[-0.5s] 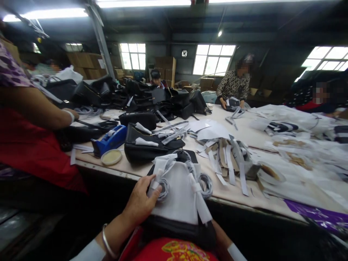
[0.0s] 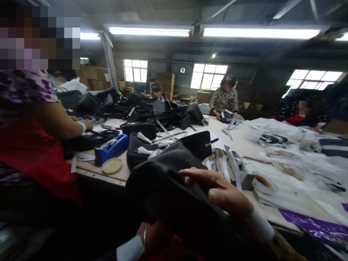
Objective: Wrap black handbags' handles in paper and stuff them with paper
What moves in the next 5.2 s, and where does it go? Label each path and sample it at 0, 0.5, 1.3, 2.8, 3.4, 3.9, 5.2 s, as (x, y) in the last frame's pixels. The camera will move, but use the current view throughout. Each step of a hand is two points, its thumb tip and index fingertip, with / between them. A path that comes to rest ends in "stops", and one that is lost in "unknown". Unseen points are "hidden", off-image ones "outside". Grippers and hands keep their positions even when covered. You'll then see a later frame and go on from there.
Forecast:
black leather handbag: (179, 196) (184, 192) (186, 187) (177, 192) (175, 190) (180, 184) (188, 161)
right hand: (208, 195)/(183, 181) (213, 199)/(211, 192) (212, 195)/(212, 193) unknown

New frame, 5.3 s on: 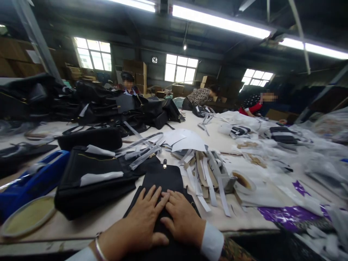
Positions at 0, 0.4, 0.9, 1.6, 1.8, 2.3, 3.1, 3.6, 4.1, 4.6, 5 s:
white tissue paper sheet: (190, 143) (190, 143) (190, 143) (190, 143) (190, 143) (190, 143) (189, 144) (188, 147) (182, 170) (176, 178) (170, 178)
left hand: (165, 247)/(168, 196) (167, 243)/(171, 199) (162, 238)/(170, 196) (178, 233)/(176, 207) (184, 211)/(179, 197) (186, 218)/(193, 194) (184, 214)/(191, 194) (179, 189)/(182, 182) (166, 174)/(178, 177) (170, 175)/(170, 176) (170, 177)/(169, 178)
right hand: (162, 224)/(159, 201) (192, 159)/(189, 155) (209, 151)/(206, 148) (193, 149)/(195, 149) (196, 148)/(197, 148) (207, 153)/(204, 149) (204, 149)/(204, 149) (191, 154)/(192, 155) (173, 186)/(175, 186) (174, 205)/(176, 204) (169, 195)/(167, 197)

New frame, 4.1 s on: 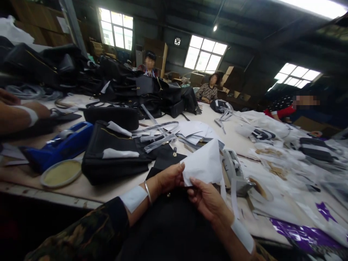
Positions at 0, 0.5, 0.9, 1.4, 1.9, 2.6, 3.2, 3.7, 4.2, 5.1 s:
white tissue paper sheet: (204, 164) (192, 171) (186, 170) (188, 171) (187, 172) (187, 172) (187, 169) (190, 169) stops
left hand: (185, 164)/(194, 169) (186, 166)/(184, 166) (185, 168)/(183, 168) (185, 167)/(184, 169) (184, 168)/(183, 169) (184, 167)/(183, 170) (189, 170)/(183, 175) (191, 173)/(187, 178) (190, 173)/(186, 179) (189, 177)/(187, 179)
right hand: (190, 178)/(191, 177) (189, 195)/(191, 195) (184, 185)/(182, 186) (185, 185)/(183, 189) (183, 188)/(181, 186) (184, 186)/(181, 187) (189, 179)/(188, 181) (189, 179)/(185, 178) (188, 179)/(186, 178) (190, 178)/(189, 178)

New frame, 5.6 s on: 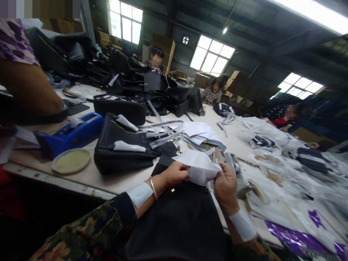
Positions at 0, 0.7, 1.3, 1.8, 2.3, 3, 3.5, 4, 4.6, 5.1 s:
white tissue paper sheet: (199, 166) (190, 156) (188, 159) (187, 157) (184, 156) (172, 184) (180, 182) (179, 193) (178, 191) (174, 191)
left hand: (188, 177)/(189, 177) (177, 155)/(177, 155) (179, 159)/(181, 159) (181, 159)/(181, 161) (178, 159)/(178, 159) (144, 199)/(133, 211) (189, 204)/(189, 188) (187, 225)/(195, 191) (186, 226)/(194, 191) (153, 219)/(164, 179)
right hand: (218, 166)/(214, 164) (207, 167)/(204, 169) (221, 145)/(224, 143) (218, 151)/(222, 149) (202, 168)/(196, 161) (195, 203)/(187, 205) (196, 211)/(189, 210) (180, 186)/(178, 169) (176, 188)/(174, 172) (171, 211)/(170, 178)

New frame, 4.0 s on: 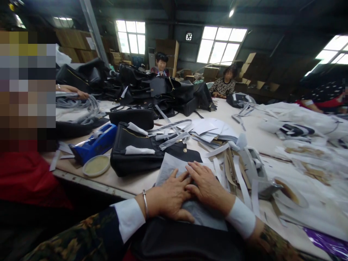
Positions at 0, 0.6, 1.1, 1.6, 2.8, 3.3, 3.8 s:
left hand: (196, 225)/(204, 191) (195, 225)/(204, 191) (163, 216)/(173, 179) (207, 210)/(210, 182) (188, 188)/(200, 182) (196, 208)/(202, 181) (198, 212)/(203, 185)
right hand: (188, 185)/(187, 168) (185, 187)/(182, 171) (181, 210)/(179, 178) (183, 208)/(177, 179) unknown

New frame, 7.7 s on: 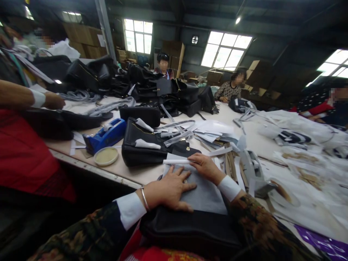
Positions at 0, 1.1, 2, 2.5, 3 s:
white rolled paper tube: (184, 162) (190, 166) stops
left hand: (194, 214)/(198, 186) (193, 189)/(192, 169) (193, 188)/(191, 166) stops
right hand: (191, 162)/(187, 160) (203, 169)/(198, 168) (202, 160)/(208, 164) (206, 163)/(209, 168) (204, 164)/(213, 169)

